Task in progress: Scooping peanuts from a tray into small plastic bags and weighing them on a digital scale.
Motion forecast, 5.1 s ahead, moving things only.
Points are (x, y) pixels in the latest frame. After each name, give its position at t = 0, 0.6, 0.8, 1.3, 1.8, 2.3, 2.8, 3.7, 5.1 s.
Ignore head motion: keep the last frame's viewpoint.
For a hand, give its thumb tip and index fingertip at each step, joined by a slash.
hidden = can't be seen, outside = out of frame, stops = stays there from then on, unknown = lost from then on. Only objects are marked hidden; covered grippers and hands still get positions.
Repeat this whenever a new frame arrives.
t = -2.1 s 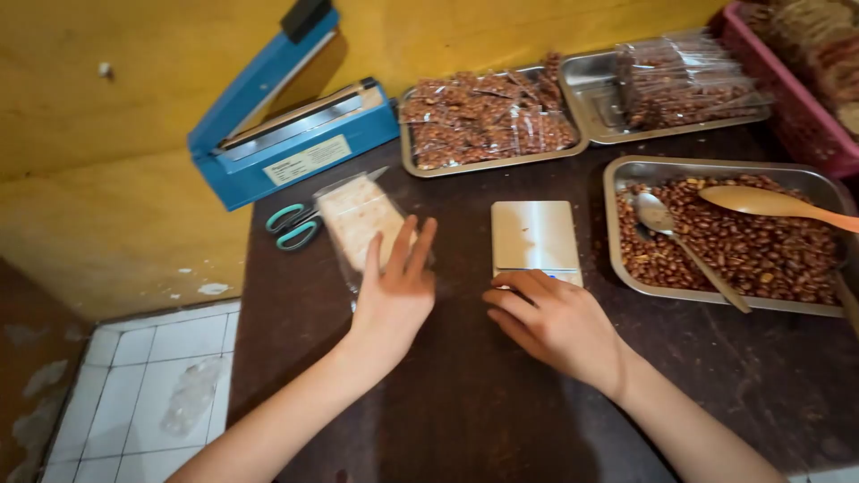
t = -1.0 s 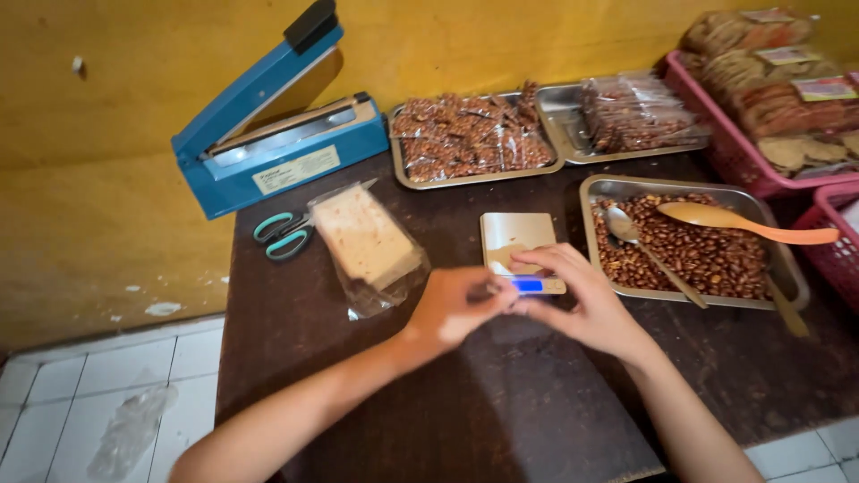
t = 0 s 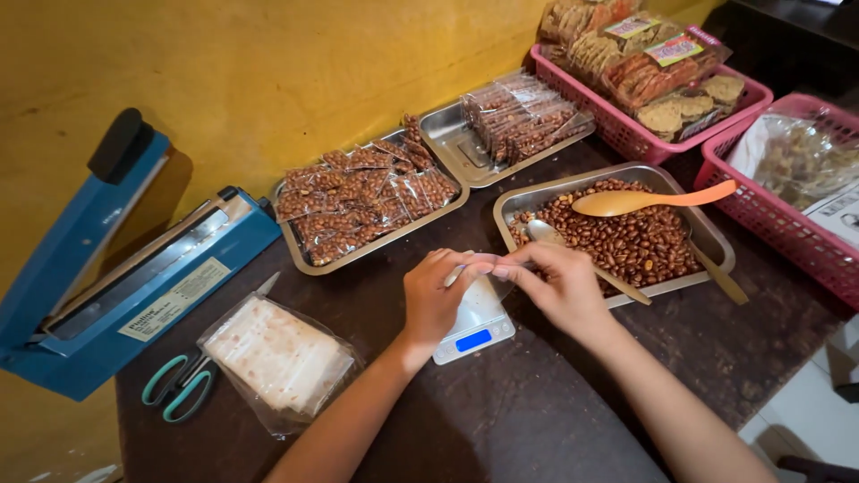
metal spoon: (591, 267) (591, 267) (591, 267) (591, 267) (591, 267) (591, 267) (591, 267) (591, 267) (543, 238)
left hand: (484, 260)/(486, 259) (485, 262)/(482, 259) (490, 262)/(487, 258) (487, 260)/(484, 255) (489, 263)/(486, 256) (491, 267)/(490, 254) (497, 276)/(495, 259) (444, 247)/(449, 223) (491, 261)/(493, 249)
right hand: (495, 272)/(498, 265) (498, 263)/(497, 246) (501, 265)/(501, 259) (519, 250)/(511, 246) (519, 252)/(515, 254) (510, 258)/(515, 249) (507, 279)/(509, 273) (502, 273)/(499, 279) (541, 241)/(533, 236)

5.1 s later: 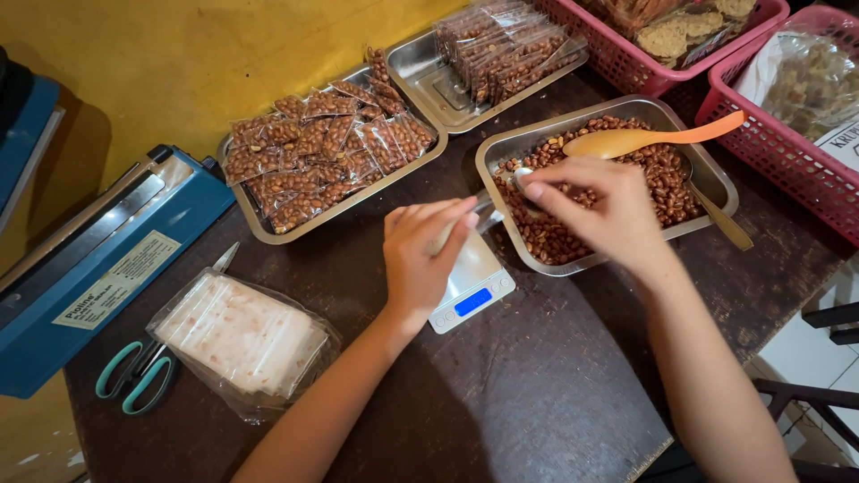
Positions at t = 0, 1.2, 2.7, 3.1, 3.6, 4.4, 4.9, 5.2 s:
small clear plastic bag: (472, 219) (463, 212) (451, 204) (465, 224) (464, 234) stops
metal spoon: (534, 188) (568, 181) (575, 184) (556, 200) (535, 206) (570, 186) stops
left hand: (475, 218)/(477, 204) (458, 218)/(465, 202) (459, 211)/(456, 190) (473, 231)/(470, 211) (479, 230)/(473, 219) (485, 238)/(476, 209) (441, 219)/(452, 211) (433, 203)/(443, 187)
right hand: (532, 192)/(522, 186) (597, 183)/(590, 185) (601, 184)/(610, 180) (576, 200)/(586, 196) (568, 197)/(564, 208) (601, 187)/(603, 197) (591, 188)/(595, 191) (590, 188)/(596, 192)

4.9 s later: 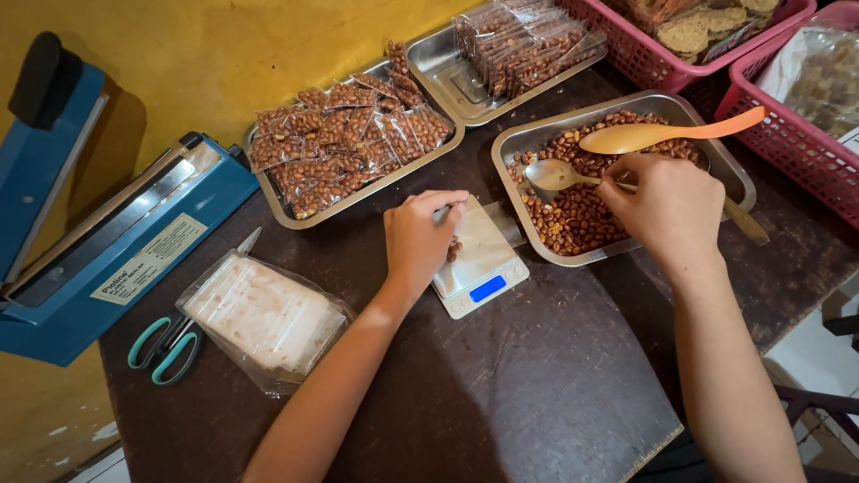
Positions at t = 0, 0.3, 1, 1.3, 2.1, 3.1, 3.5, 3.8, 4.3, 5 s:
small clear plastic bag: (476, 231) (477, 225) (478, 228) (474, 228) (477, 228) (472, 217) (476, 215) (476, 216) (478, 218) (469, 213)
metal spoon: (584, 180) (582, 178) (590, 170) (570, 163) (565, 173) (584, 151) (591, 173) (576, 188) (582, 175) (561, 178)
left hand: (458, 208)/(469, 200) (451, 191)/(461, 176) (470, 201)/(473, 184) (436, 211)/(443, 200) (472, 234)/(478, 228) (468, 223)/(468, 212) (460, 217)/(468, 206) (463, 220)/(464, 202) (481, 231)/(467, 202) (462, 219)/(459, 201)
right hand: (608, 180)/(611, 184) (607, 181)/(612, 184) (620, 174)/(622, 180) (586, 160)/(594, 162) (589, 166)/(590, 177) (603, 147)/(612, 146) (617, 170)/(620, 173) (604, 183)/(602, 187) (608, 168)/(613, 173) (594, 169)/(593, 175)

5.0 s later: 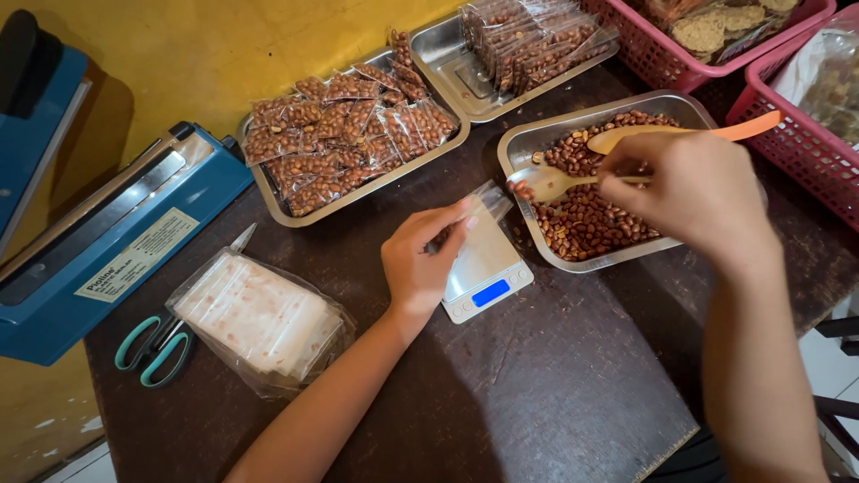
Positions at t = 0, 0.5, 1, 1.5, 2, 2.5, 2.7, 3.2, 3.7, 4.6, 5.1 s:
small clear plastic bag: (475, 215) (477, 217) (490, 226) (448, 240) (417, 251) stops
metal spoon: (572, 181) (557, 166) (583, 141) (575, 149) (573, 147) (575, 148) (575, 149) (577, 147) (579, 150) (582, 148) (593, 144)
silver digital scale with blue display: (476, 262) (476, 262) (482, 260) (433, 273) (411, 266) stops
left hand: (468, 221)/(466, 202) (471, 223)/(469, 205) (517, 316)/(477, 175) (435, 335)/(442, 187) (550, 267)/(513, 212) (534, 249)/(533, 217) (530, 252)/(541, 236) (523, 242)/(534, 240) (498, 253)/(511, 253) (508, 254)/(503, 286) (580, 185)/(586, 171)
right hand: (607, 173)/(605, 179) (594, 149)/(593, 167) (607, 136)/(611, 146) (606, 141)/(604, 149) (604, 141)/(604, 145) (607, 143)/(607, 147) (603, 142)/(608, 148) (608, 143)/(610, 148) (611, 145)/(611, 151) (614, 141)/(617, 148) (621, 136)/(621, 146)

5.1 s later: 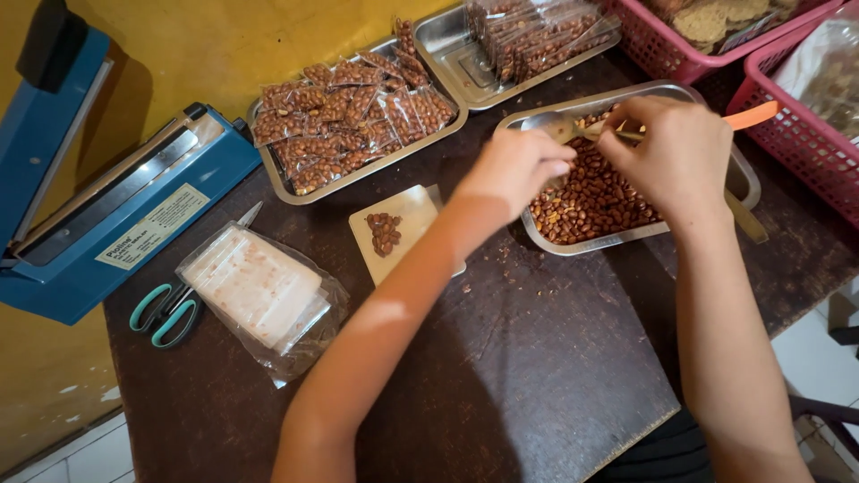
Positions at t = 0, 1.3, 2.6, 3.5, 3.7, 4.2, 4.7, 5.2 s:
small clear plastic bag: (400, 225) (400, 225) (400, 225) (447, 205) (446, 206) (452, 203) (446, 193) (448, 190)
metal spoon: (582, 131) (572, 136) (600, 150) (591, 175) (583, 174) (571, 158) (541, 163) (490, 184)
silver digital scale with blue display: (403, 241) (403, 241) (445, 236) (458, 228) stops
left hand: (568, 171)/(576, 158) (474, 216)/(497, 200) (443, 294)/(433, 163) (389, 188)/(405, 186) (392, 190)/(409, 187) (461, 212)/(457, 197) (443, 202)/(448, 183) (443, 202)/(446, 183)
right hand: (609, 123)/(609, 133) (606, 129)/(605, 136) (635, 142)/(640, 142) (631, 172)/(629, 176) (626, 171)/(624, 174) (617, 154)/(615, 151) (591, 163)/(592, 165) (538, 178)/(550, 186)

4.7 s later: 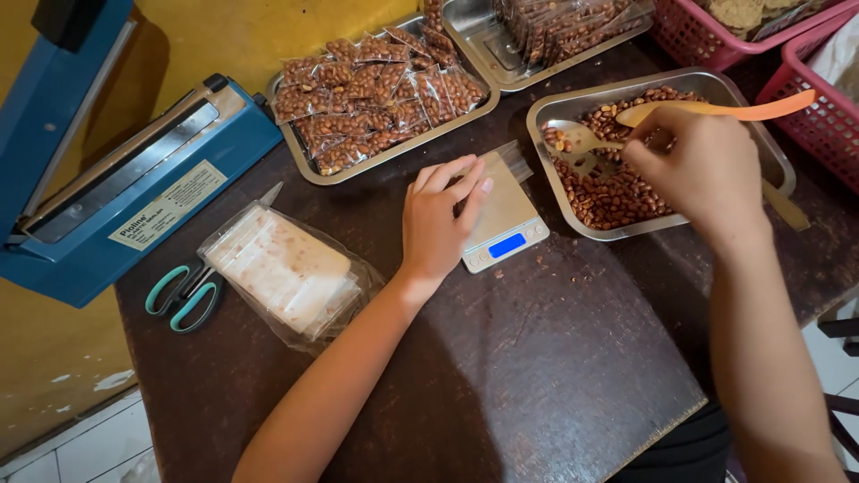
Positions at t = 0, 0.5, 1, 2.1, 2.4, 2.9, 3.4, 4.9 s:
small clear plastic bag: (494, 174) (494, 172) (492, 166) (446, 154) (443, 155) (441, 153) (440, 155) (472, 152)
metal spoon: (601, 144) (554, 162) (565, 150) (611, 169) stops
left hand: (484, 184)/(486, 166) (483, 185)/(485, 165) (480, 180)/(483, 162) (418, 161)/(427, 149) (413, 158)/(424, 148) (406, 159)/(418, 149) (406, 158)/(420, 149) (455, 168)/(463, 154)
right hand: (638, 148)/(637, 150) (584, 162)/(596, 171) (588, 149)/(597, 157) (522, 123)/(519, 122) (517, 120)/(518, 128) (493, 189)/(497, 187) (466, 222)/(470, 215) (513, 237)/(507, 232)

